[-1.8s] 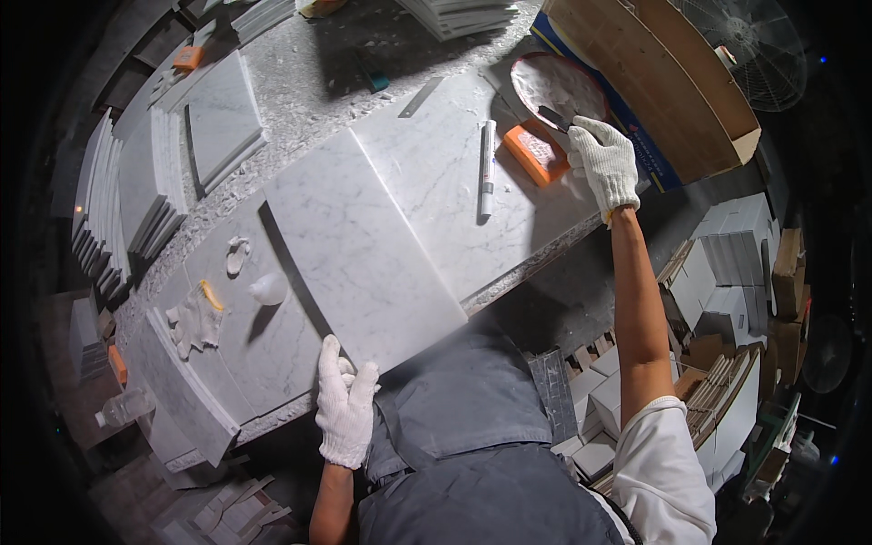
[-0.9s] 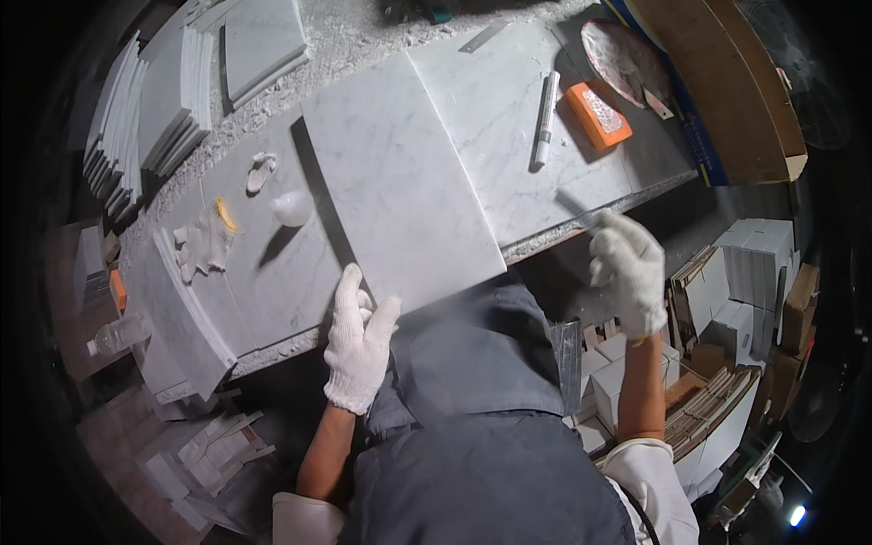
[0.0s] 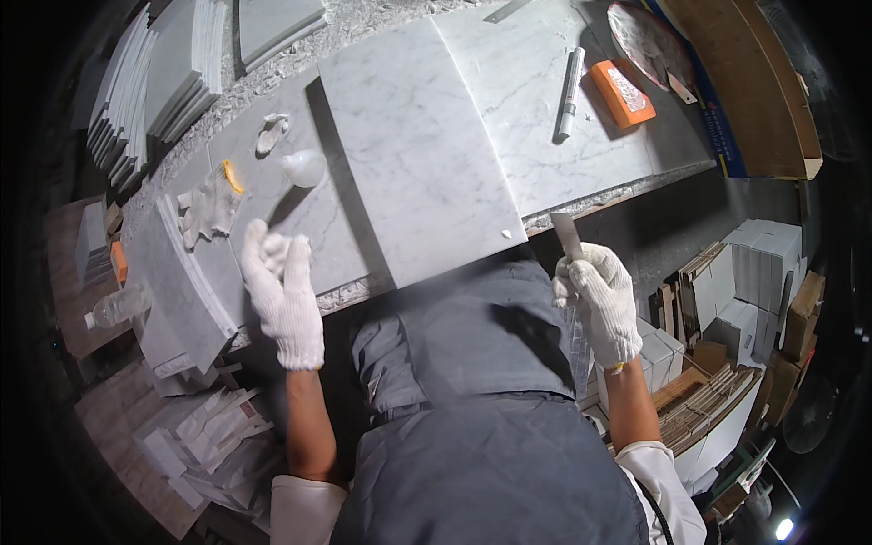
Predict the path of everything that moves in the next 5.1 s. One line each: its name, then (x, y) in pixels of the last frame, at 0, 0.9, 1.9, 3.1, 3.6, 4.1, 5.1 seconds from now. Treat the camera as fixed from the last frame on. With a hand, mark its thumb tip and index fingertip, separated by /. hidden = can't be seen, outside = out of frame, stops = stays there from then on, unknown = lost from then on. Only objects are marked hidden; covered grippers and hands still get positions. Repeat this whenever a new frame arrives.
metal scraper blade: (567, 236) (527, 210) (563, 194) (565, 195) (565, 194) (566, 193) (574, 188)
small translucent squeeze bottle: (304, 169) (280, 167) (469, 232) (478, 233) (479, 232) (478, 233) (283, 199)
left hand: (303, 241)/(260, 221) (301, 168)/(280, 157) (460, 238)/(463, 219) (456, 233)/(476, 221) (455, 235)/(478, 220) (460, 235)/(478, 221) (294, 195)/(261, 189)
right hand: (571, 259)/(565, 249) (551, 234)/(555, 229) (583, 225)/(575, 210) (585, 226)/(583, 212) stops

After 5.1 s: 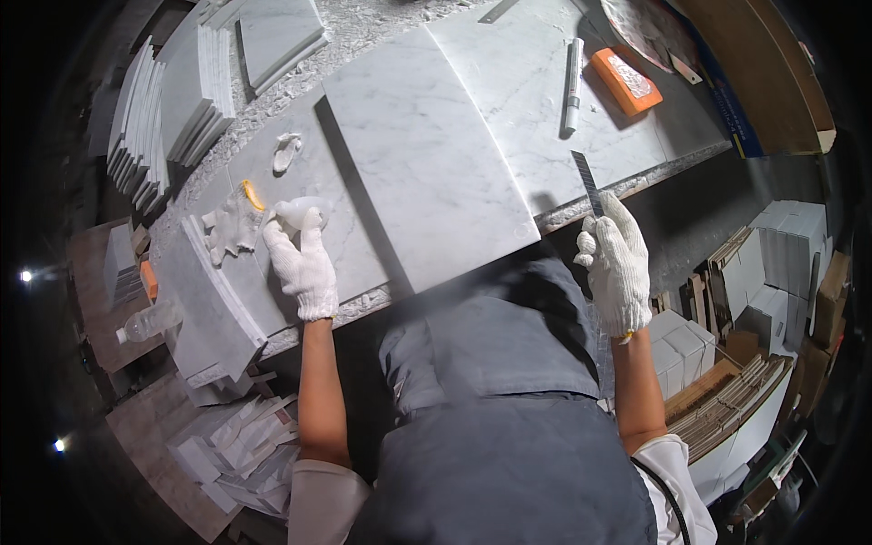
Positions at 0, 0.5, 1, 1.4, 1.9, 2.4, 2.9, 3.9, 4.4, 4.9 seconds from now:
metal scraper blade: (587, 183) (583, 175) (568, 151) (585, 164) (590, 178) (540, 193) (499, 210) (498, 199) (505, 253) (568, 173)
left hand: (313, 209)/(282, 205) (323, 232)/(280, 222) (501, 245)/(524, 221) (489, 241)/(520, 228) (509, 257)/(494, 185) (561, 370)/(581, 314) (532, 328)/(534, 296) (510, 292)/(509, 266) (504, 303)/(505, 280) (518, 325)/(522, 304)
right hand: (599, 221)/(598, 200) (597, 215)/(598, 191) (591, 185)/(598, 161) (606, 196)/(611, 176) (608, 211)/(612, 190) (574, 217)/(571, 196) (546, 229)/(531, 204) (547, 218)/(530, 196) (560, 248)/(534, 233) (596, 200)/(598, 183)

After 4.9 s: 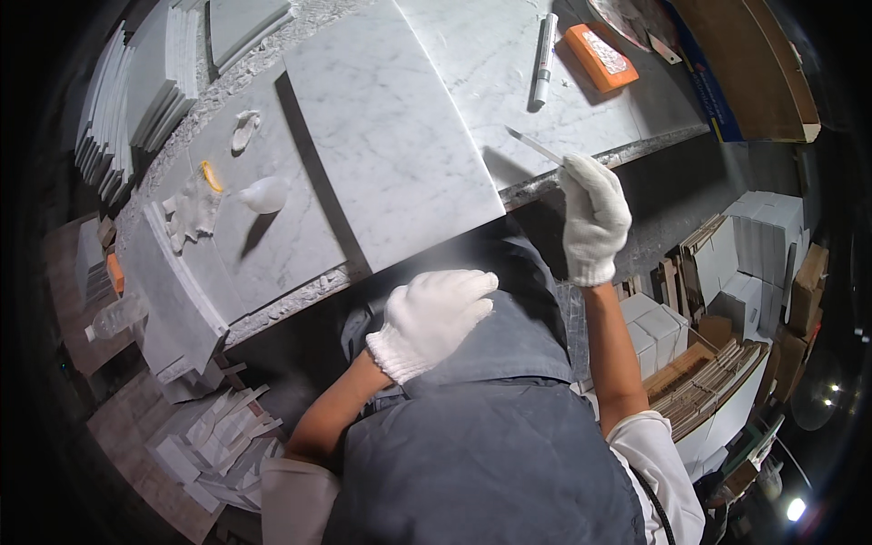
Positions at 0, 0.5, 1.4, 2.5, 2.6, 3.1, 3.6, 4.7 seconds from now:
metal scraper blade: (537, 147) (527, 183) (507, 249) (572, 218) (597, 204) (615, 212) (602, 208) (527, 191)
small crumpled white rag: (245, 129) (245, 129) (245, 129) (186, 181) (265, 194) (481, 165) (488, 166) hidden
left hand: (484, 306)/(488, 283) (484, 315)/(488, 292) (198, 226)/(195, 208) (177, 203)/(170, 171) (247, 226)/(244, 189) (483, 198)/(471, 189) (477, 196)/(478, 189) (257, 252)/(243, 242)
right hand: (565, 176)/(569, 158) (609, 240)/(613, 225) (506, 262)/(502, 252) (561, 237)/(551, 230) (580, 229)/(567, 222) (595, 234)/(585, 226) (585, 232)/(573, 224) (534, 220)/(528, 197)

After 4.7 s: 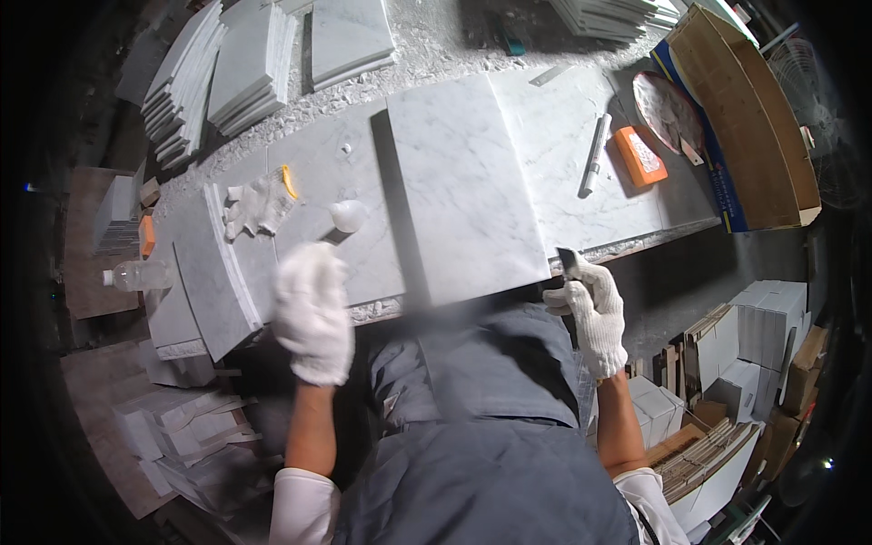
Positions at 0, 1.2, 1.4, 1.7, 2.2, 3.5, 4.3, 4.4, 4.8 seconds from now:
metal scraper blade: (567, 262) (552, 256) (551, 257) (558, 254) (533, 254) (526, 262) (579, 226) (554, 214) (492, 208)
white marble tile: (466, 188) (466, 188) (466, 188) (466, 188) (466, 188) (455, 185) (325, 151) (260, 135) (185, 157)
small crumpled white rag: hidden hidden (464, 325) (293, 195) (315, 181) stops
left hand: (334, 261)/(323, 248) (454, 317)/(453, 307) (442, 339)/(433, 336) (292, 240)/(282, 217) (399, 289)/(381, 264) (424, 243)/(398, 232) (283, 236)/(279, 197) (232, 217)/(229, 188) (180, 215)/(177, 210)
right hand: (569, 286)/(566, 267) (555, 277)/(551, 270) (556, 280)/(551, 269) (559, 279)/(552, 268) (547, 277)/(543, 257) (531, 288)/(527, 282) (575, 250)/(569, 238) (558, 241)/(552, 230) (507, 227)/(505, 210)

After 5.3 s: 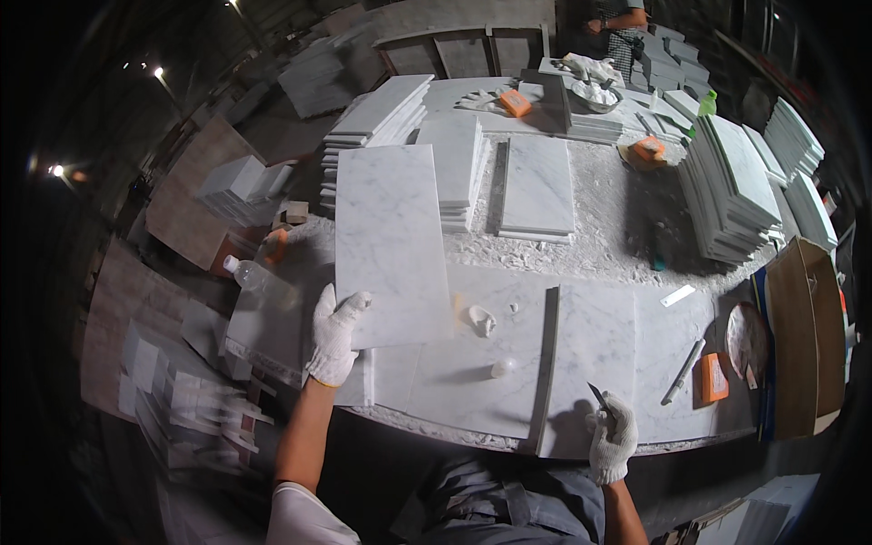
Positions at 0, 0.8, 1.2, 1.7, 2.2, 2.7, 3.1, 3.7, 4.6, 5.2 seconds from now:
metal scraper blade: (598, 396) (594, 406) hidden hidden hidden hidden hidden hidden (665, 486) (710, 428)
white marble tile: (392, 245) (435, 189) (439, 162) (442, 160) (403, 104) (383, 100) stops
left hand: (367, 295)/(358, 278) (409, 205)/(385, 209) (421, 165)/(398, 176) (422, 164)/(401, 176) (379, 107)/(381, 118) (336, 94)/(318, 99) (402, 131)/(400, 123) (409, 142)/(417, 113) (620, 386)/(622, 341) (562, 490)/(557, 487)
right hand: (603, 415)/(607, 401) (601, 420)/(604, 408) (588, 436)/(595, 418) (590, 433)/(600, 417) (594, 435)/(600, 423) (599, 451)/(595, 446) (597, 426)/(601, 416) (599, 424)/(602, 408) (649, 495)/(659, 484) (700, 448)/(704, 437)

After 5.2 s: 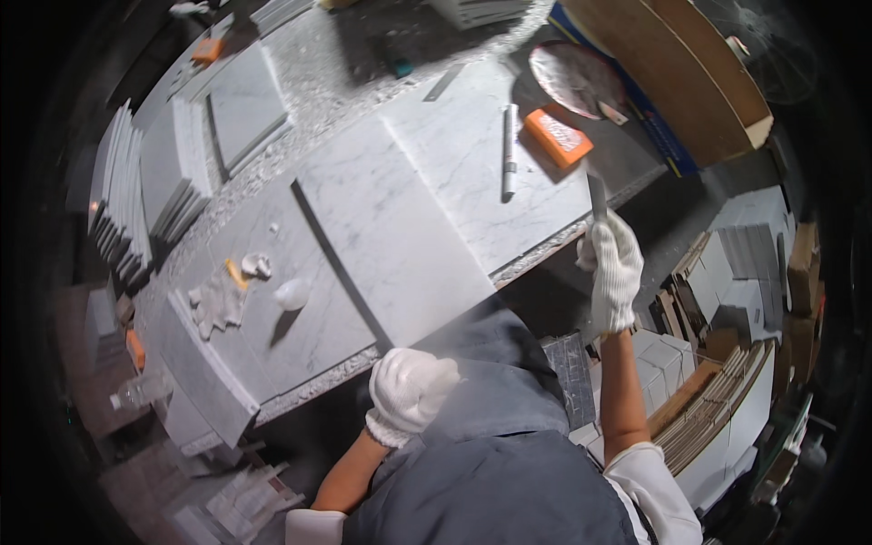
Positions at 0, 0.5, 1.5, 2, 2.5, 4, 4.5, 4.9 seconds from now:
metal scraper blade: (597, 195) (572, 99) (572, 97) (483, 249) (451, 250) (425, 256) (431, 266) (425, 262)
left hand: (453, 373)/(448, 371) (497, 379)/(475, 384) (496, 379)/(483, 376) (498, 374)/(480, 376) (475, 376)/(464, 378) (311, 286)/(283, 282) stops
right hand: (600, 224)/(599, 208) (585, 112)/(589, 101) (589, 111)/(588, 102) (511, 258)/(509, 243) (484, 265)/(482, 238) (455, 282)/(439, 259) stops

